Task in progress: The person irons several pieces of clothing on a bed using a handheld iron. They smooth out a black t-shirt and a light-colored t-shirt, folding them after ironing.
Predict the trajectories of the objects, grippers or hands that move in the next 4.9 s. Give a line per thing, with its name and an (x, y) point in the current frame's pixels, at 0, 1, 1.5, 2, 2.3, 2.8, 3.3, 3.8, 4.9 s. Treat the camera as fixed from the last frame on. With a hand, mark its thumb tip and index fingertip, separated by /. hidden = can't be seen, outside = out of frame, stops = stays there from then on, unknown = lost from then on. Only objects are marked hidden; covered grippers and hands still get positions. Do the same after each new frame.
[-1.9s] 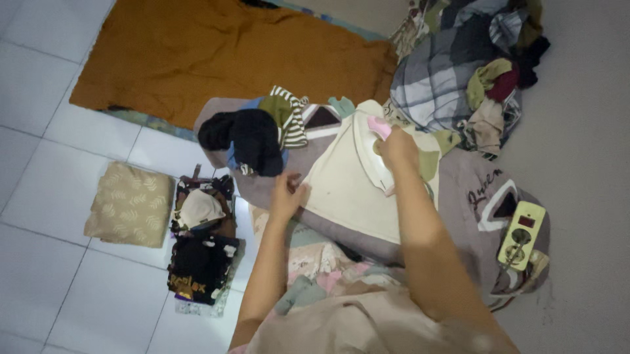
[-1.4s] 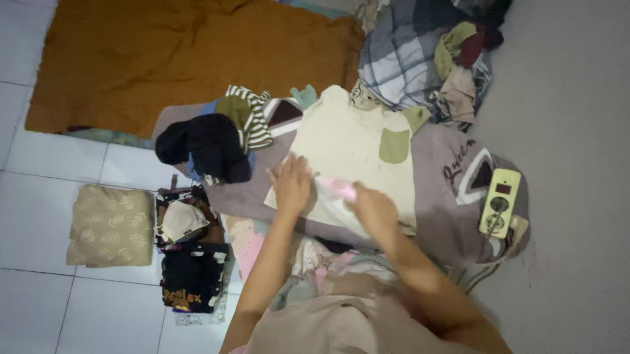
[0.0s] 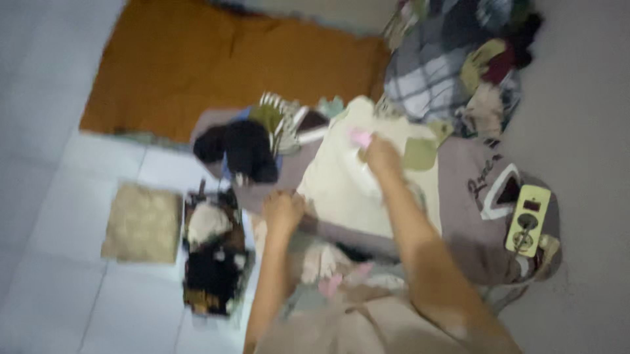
white and pink iron: (365, 162) (499, 184) (479, 188) stops
cream and green t-shirt with pocket: (356, 182) (356, 182) (379, 167) (376, 205) (364, 203) (358, 204) (351, 189) (360, 192) (330, 183)
left hand: (303, 194)/(292, 188) (353, 184)/(334, 160) (324, 152)/(317, 146) (297, 208)/(289, 207) (307, 153)/(303, 147) (293, 155)/(285, 148) (294, 150)/(289, 136) (309, 169)/(294, 156) (342, 201)/(342, 193)
right hand: (360, 156)/(368, 147) (455, 185)/(466, 165) (436, 177)/(435, 166) (440, 249)/(434, 237) (414, 215)/(415, 204) (400, 222)/(402, 212) (395, 143)/(401, 131) (406, 175)/(414, 160) (432, 155)/(436, 153)

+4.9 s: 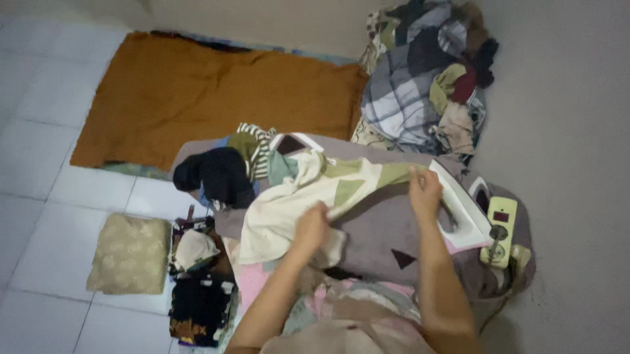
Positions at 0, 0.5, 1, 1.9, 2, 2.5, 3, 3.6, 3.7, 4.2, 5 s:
white and pink iron: (460, 211) (460, 211) (460, 211) (460, 211) (460, 211) (460, 211) (460, 211) (460, 211) (460, 211) (460, 211) (437, 179)
cream and green t-shirt with pocket: (310, 202) (352, 117) (327, 159) (344, 117) (332, 137) (329, 174) (330, 179) (327, 164) stops
left hand: (325, 219)/(325, 211) (281, 97)/(286, 78) (289, 199)/(287, 182) (275, 131)/(262, 117) (274, 167)/(260, 152) (357, 248)/(355, 222) (354, 252)/(358, 237) (366, 232)/(344, 188) (368, 234)/(343, 188) (367, 253)/(351, 197) (281, 186)/(266, 173)
right hand: (410, 171)/(413, 170) (462, 120)/(479, 107) (386, 233)/(389, 228) (431, 170)/(440, 160) (401, 205)/(408, 195) (386, 243)/(387, 232) (387, 246)/(385, 238) (358, 198)/(370, 178) (365, 198)/(383, 179) (370, 229)/(376, 206) (415, 208)/(425, 193)

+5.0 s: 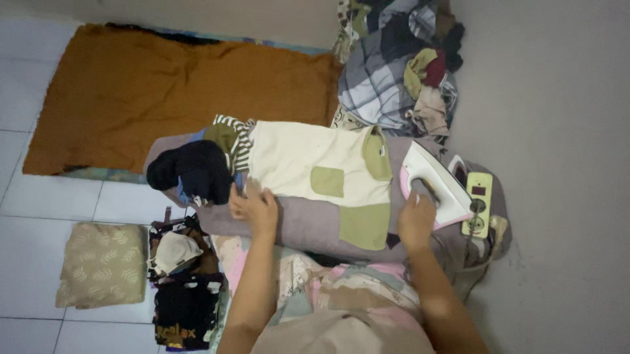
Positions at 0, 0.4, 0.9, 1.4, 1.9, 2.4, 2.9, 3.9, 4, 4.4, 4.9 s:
white and pink iron: (435, 187) (459, 180) (358, 199) (389, 195) (421, 205) (408, 218) (374, 203) (308, 186) (324, 181) (375, 172) (431, 197)
left hand: (268, 194)/(251, 181) (315, 194)/(302, 174) (275, 199)/(261, 189) (273, 196)/(258, 182) (329, 209)/(325, 195) (327, 214)/(317, 190) (275, 180)/(272, 175) (256, 187)/(248, 191) (255, 187)/(248, 190) (256, 193)/(245, 186) (370, 220)/(371, 201)
right hand: (406, 210)/(415, 194) (433, 186)/(442, 181) (364, 196)/(368, 183) (390, 189)/(404, 180) (425, 205)/(440, 194) (415, 222)/(428, 209) (380, 198)/(395, 188) (311, 182)/(322, 179) (325, 171)/(337, 167) (376, 158)/(389, 158) (432, 187)/(451, 187)

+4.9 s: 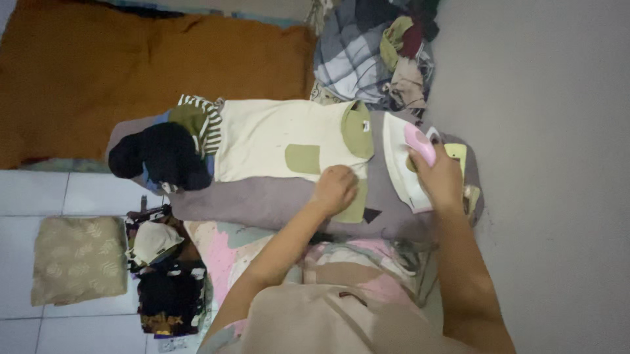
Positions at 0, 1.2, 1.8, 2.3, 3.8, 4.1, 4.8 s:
white and pink iron: (408, 160) (357, 199) (414, 177) stops
cream and green t-shirt with pocket: (293, 143) (293, 143) (294, 148) (289, 167) (319, 162) (301, 140) (296, 153)
left hand: (352, 190)/(352, 171) (273, 164)/(274, 160) (340, 190)/(343, 184) (218, 196)/(221, 185) (240, 179)/(220, 172) (226, 149)/(222, 151) (222, 175)/(217, 172)
right hand: (410, 152)/(428, 151) (350, 191)/(365, 181) (405, 159)/(430, 143) (357, 115)/(348, 111) (357, 226)/(357, 207) (364, 178)/(361, 164) (370, 221)/(366, 210)

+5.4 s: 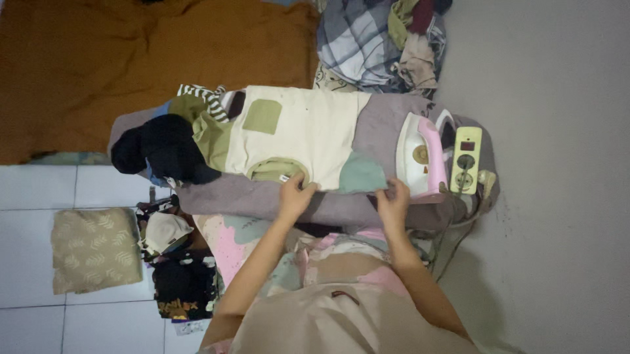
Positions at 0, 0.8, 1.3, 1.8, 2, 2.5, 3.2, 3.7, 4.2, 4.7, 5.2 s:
white and pink iron: (420, 156) (413, 152) (350, 148) (282, 149) (288, 187) (325, 181) (380, 178) (221, 156) (228, 144) (343, 102) (434, 114)
left hand: (314, 183)/(303, 185) (300, 173)/(282, 149) (213, 160)/(199, 157) (212, 162)/(208, 162) (209, 161)/(204, 161) (295, 151)/(282, 139) (303, 172)/(286, 153) (232, 168)/(220, 154) (226, 166)/(214, 151) (225, 165)/(213, 149) (331, 194)/(331, 173)
right hand: (380, 187)/(389, 181) (412, 156)/(435, 136) (369, 136)/(378, 132) (302, 138)/(317, 130) (313, 181)/(324, 169) (325, 169)/(339, 162) (400, 158)/(418, 149) (273, 158)/(284, 142) (277, 161)/(288, 149) (364, 101)/(381, 97) (412, 127)/(434, 109)

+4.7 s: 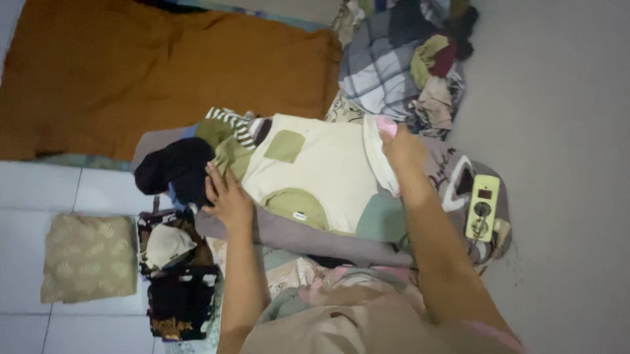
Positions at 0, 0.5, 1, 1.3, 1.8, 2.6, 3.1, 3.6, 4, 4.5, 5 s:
white and pink iron: (383, 152) (479, 177) (457, 209) (457, 209) (457, 209) (457, 209) (457, 209) (457, 209) (457, 209) (418, 197) (327, 214)
cream and green t-shirt with pocket: (315, 175) (315, 175) (300, 175) (299, 188) (344, 101) (345, 167) (344, 132) (329, 169) stops
left hand: (238, 185)/(228, 168) (343, 224)/(344, 204) (329, 207)/(322, 196) (293, 141)/(280, 133) (241, 69)/(228, 52) (267, 166)/(272, 160) (255, 121)/(256, 117) (261, 193)/(256, 190) (267, 197)/(256, 184) (274, 194)/(262, 182) (255, 184)/(250, 184)
right hand: (384, 136)/(401, 134) (429, 165)/(452, 150) (327, 161)/(334, 141) (324, 203)/(316, 179) (440, 158)/(450, 143) (413, 174)/(429, 160) (438, 130)/(436, 131) (400, 193)/(406, 185) (418, 193)/(429, 182) (428, 177)/(441, 164) (326, 202)/(327, 189)

